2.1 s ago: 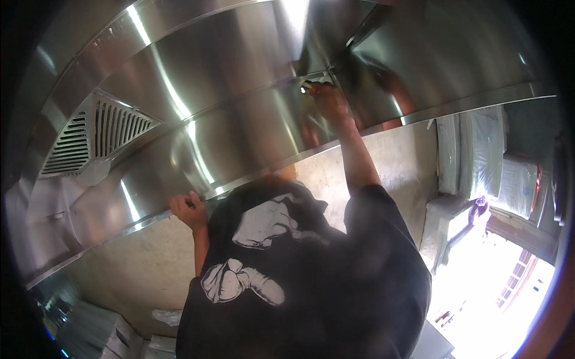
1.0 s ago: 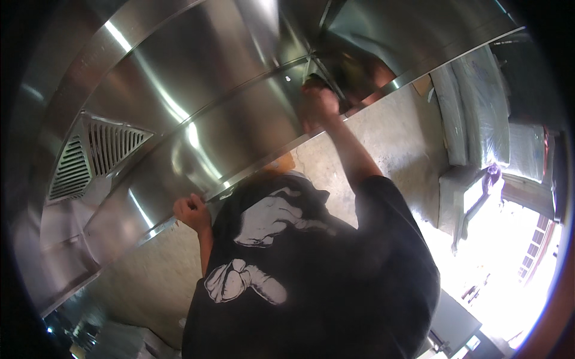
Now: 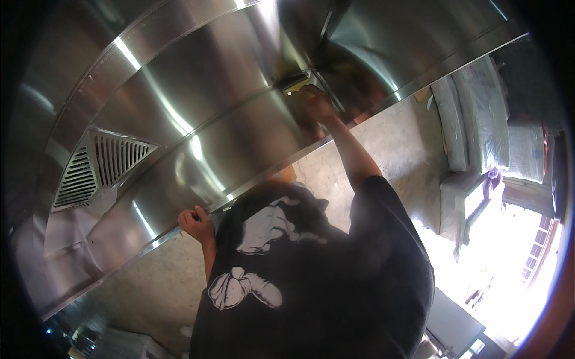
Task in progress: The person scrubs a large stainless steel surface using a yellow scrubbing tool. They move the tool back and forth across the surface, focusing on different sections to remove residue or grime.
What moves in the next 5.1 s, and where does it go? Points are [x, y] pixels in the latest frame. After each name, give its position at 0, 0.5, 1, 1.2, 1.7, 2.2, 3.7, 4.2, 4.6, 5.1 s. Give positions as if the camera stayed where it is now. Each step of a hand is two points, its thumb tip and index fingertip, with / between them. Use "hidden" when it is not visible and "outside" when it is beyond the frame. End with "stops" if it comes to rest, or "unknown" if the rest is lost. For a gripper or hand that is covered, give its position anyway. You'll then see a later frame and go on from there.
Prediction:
yellow brush with black bristles and red tip: [297, 87] [308, 83] [306, 85] [305, 84] [279, 96] [264, 101] [187, 168] [114, 237] [98, 241] [93, 237]
left hand: [197, 207]/[196, 216] [196, 206]/[196, 215] [197, 208]/[197, 216] [197, 207]/[197, 216] [199, 206]/[198, 215] [198, 207]/[198, 215] [189, 274]/[183, 272] [179, 305]/[178, 303] [170, 310]/[172, 308] [155, 308]/[157, 306]
right hand: [300, 96]/[300, 88] [314, 90]/[315, 84] [315, 83]/[316, 84] [311, 82]/[313, 84] [287, 91]/[289, 94] [266, 107]/[271, 105] [184, 155]/[193, 159] [117, 237]/[117, 228] [97, 235]/[99, 234] [94, 235]/[96, 232]

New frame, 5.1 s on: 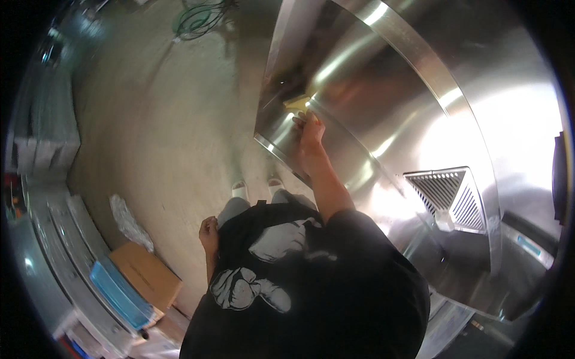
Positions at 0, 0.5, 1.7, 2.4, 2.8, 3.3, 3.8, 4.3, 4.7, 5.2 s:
yellow brush with black bristles and red tip: [298, 104] [320, 137] [347, 179] [331, 168] [367, 194] [372, 198] [393, 231] [405, 239] [408, 239] [411, 256]
left hand: [213, 219]/[214, 218] [196, 201]/[197, 200] [208, 181]/[209, 181] [266, 242]/[267, 240] [274, 263]/[273, 259] [293, 305]/[294, 302] [294, 302]/[293, 298] [289, 300]/[287, 297] [309, 298]/[303, 294] [299, 290]/[294, 288]
right hand: [310, 112]/[308, 110] [336, 145]/[329, 145] [355, 185]/[360, 180] [339, 158]/[336, 160] [371, 178]/[371, 180] [386, 189]/[382, 191] [402, 224]/[400, 222] [412, 234]/[409, 233] [415, 239]/[410, 236] [419, 253]/[414, 253]

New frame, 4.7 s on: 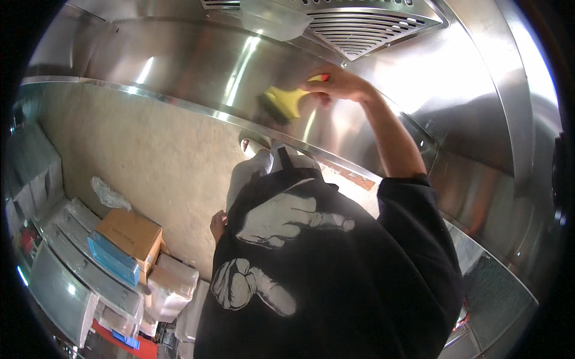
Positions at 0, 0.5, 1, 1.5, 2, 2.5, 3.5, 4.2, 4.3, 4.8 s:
yellow brush with black bristles and red tip: [287, 100] [312, 131] [389, 156] [379, 157] [296, 118] [150, 80] [92, 63] [98, 69] [107, 65] [108, 67]
left hand: [224, 215]/[219, 210] [217, 207]/[216, 205] [202, 184]/[204, 183] [227, 123]/[215, 106] [209, 134]/[200, 123] [148, 129]/[140, 119] [114, 137]/[113, 134] [108, 128]/[108, 125] [106, 127]/[106, 124] [102, 119]/[102, 114]
right hand: [297, 95]/[296, 96] [327, 125]/[324, 126] [395, 153]/[392, 152] [387, 155]/[382, 154] [294, 103]/[301, 113] [149, 63]/[160, 74] [92, 49]/[99, 55] [98, 55]/[103, 59] [104, 52]/[109, 56] [106, 57]/[115, 60]

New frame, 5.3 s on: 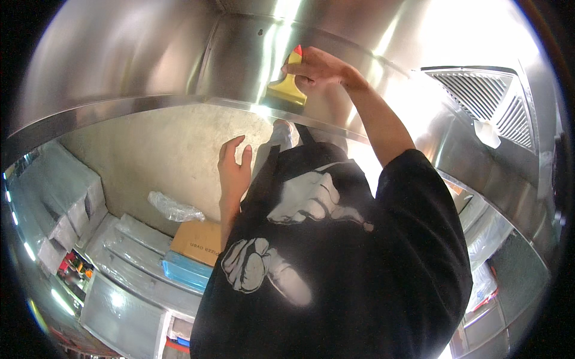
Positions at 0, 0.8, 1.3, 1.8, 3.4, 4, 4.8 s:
yellow brush with black bristles and red tip: [288, 86] [305, 87] [299, 85] [250, 78] [289, 90] [313, 84] [341, 91]
left hand: [249, 147]/[243, 138] [263, 139]/[255, 127] [284, 120]/[270, 101] [292, 126]/[286, 112] [283, 128]/[278, 115] [280, 129]/[275, 117] [278, 121]/[276, 111]
right hand: [288, 67]/[291, 74] [303, 65]/[306, 71] [294, 72]/[304, 77] [243, 67]/[259, 77] [290, 80]/[288, 75] [311, 74]/[321, 83] [340, 81]/[346, 84]

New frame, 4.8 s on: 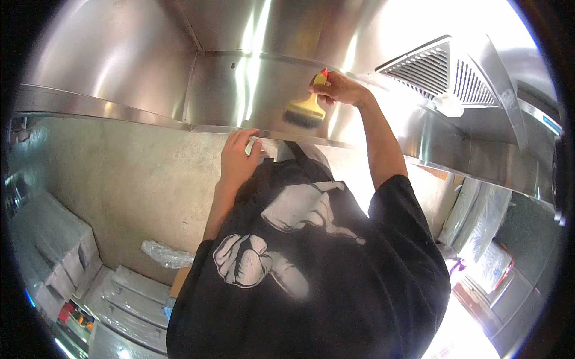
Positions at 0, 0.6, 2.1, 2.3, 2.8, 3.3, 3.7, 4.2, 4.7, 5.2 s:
yellow brush with black bristles and red tip: [309, 105] [330, 124] [382, 140] [389, 142] [405, 144] [415, 145] [420, 151] [427, 152] [434, 154] [444, 157]
left hand: [258, 140]/[255, 132] [277, 134]/[270, 126] [357, 150]/[347, 145] [362, 149]/[349, 145] [383, 154]/[373, 146] [389, 155]/[381, 147] [384, 151]/[380, 149] [383, 144]/[379, 142] [424, 156]/[421, 150] [431, 164]/[428, 157]
right hand: [306, 96]/[313, 99] [326, 108]/[336, 112] [385, 129]/[390, 131] [390, 129]/[393, 132] [409, 128]/[406, 129] [418, 133]/[419, 135] [422, 140]/[423, 142] [429, 142]/[431, 145] [436, 141]/[435, 142] [444, 145]/[444, 147]

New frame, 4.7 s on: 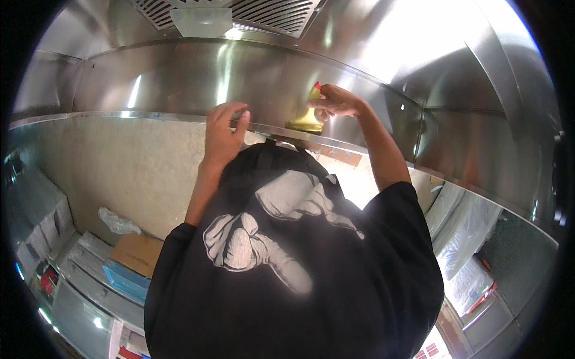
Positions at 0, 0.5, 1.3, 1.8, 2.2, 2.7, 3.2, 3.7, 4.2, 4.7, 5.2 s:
yellow brush with black bristles and red tip: [310, 118] [332, 123] [377, 131] [386, 138] [414, 140] [403, 143] [397, 138] [396, 138] [391, 134] [393, 139] [395, 140]
left hand: [244, 115]/[242, 107] [276, 129]/[272, 119] [277, 128]/[274, 119] [281, 127]/[278, 118] [285, 126]/[281, 117] [285, 125]/[282, 116] [281, 125]/[278, 116] stops
right hand: [308, 96]/[316, 101] [326, 103]/[335, 108] [379, 124]/[384, 127] [386, 128]/[392, 124] [411, 138]/[413, 134] [399, 137]/[407, 142] [395, 140]/[398, 141] [393, 129]/[394, 132] [393, 120]/[393, 127] [390, 125]/[392, 128] [400, 126]/[400, 130]

